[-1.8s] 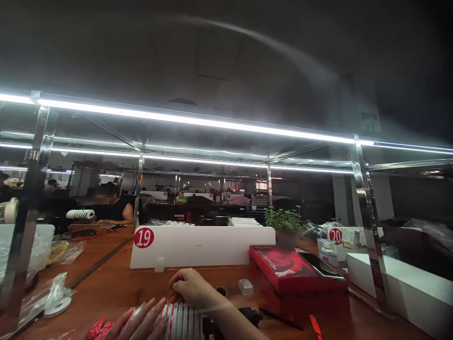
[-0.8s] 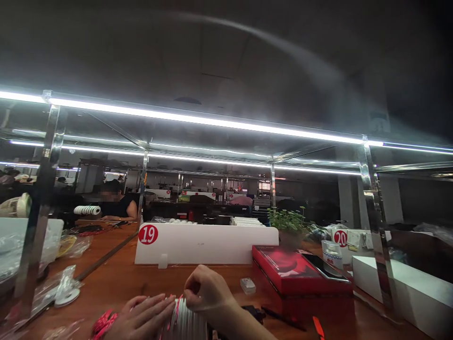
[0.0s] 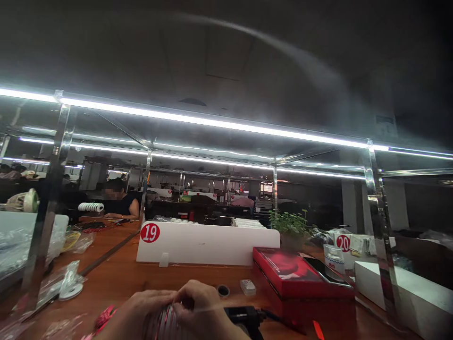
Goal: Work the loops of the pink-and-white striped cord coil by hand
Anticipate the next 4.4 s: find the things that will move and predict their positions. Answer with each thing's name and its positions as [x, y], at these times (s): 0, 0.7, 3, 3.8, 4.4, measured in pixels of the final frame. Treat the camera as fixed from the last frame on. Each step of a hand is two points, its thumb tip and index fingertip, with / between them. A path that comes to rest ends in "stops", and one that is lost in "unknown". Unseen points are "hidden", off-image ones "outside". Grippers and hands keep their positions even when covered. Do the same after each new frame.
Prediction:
left hand: outside/[185, 301] outside/[181, 300] [161, 331]/[178, 307] outside/[180, 316] outside/[178, 320]
right hand: [178, 307]/[173, 306] [178, 312]/[172, 313] [183, 284]/[178, 284] [179, 314]/[174, 311] [169, 326]/[171, 316]

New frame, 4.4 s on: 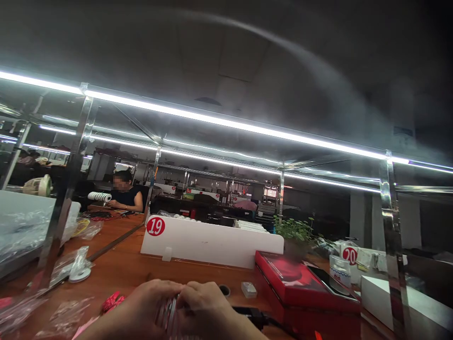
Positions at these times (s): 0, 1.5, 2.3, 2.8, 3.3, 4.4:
pink-and-white striped cord coil: [177, 317] [181, 312] [187, 306] [188, 305] [186, 308] [182, 312]
left hand: [166, 336]/[187, 312] [163, 339]/[188, 292] unknown
right hand: [176, 317]/[178, 308] [185, 317]/[180, 325] [198, 287]/[191, 286] [195, 290]/[189, 290] [201, 278]/[195, 284] [191, 314]/[191, 312]

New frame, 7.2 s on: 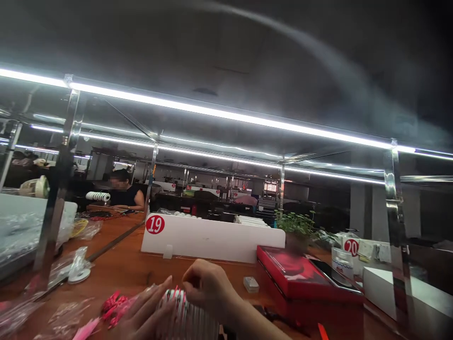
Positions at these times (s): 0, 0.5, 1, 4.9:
pink-and-white striped cord coil: [184, 313] [177, 316] stops
right hand: [187, 285]/[182, 285] [181, 310]/[177, 309] [176, 317]/[176, 317] unknown

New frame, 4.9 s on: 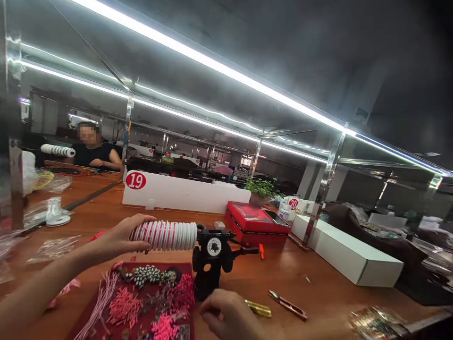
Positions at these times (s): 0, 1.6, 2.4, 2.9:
pink-and-white striped cord coil: [164, 235] [164, 234] [155, 235] [153, 235]
left hand: [150, 240]/[156, 221] [137, 247]/[155, 222] stops

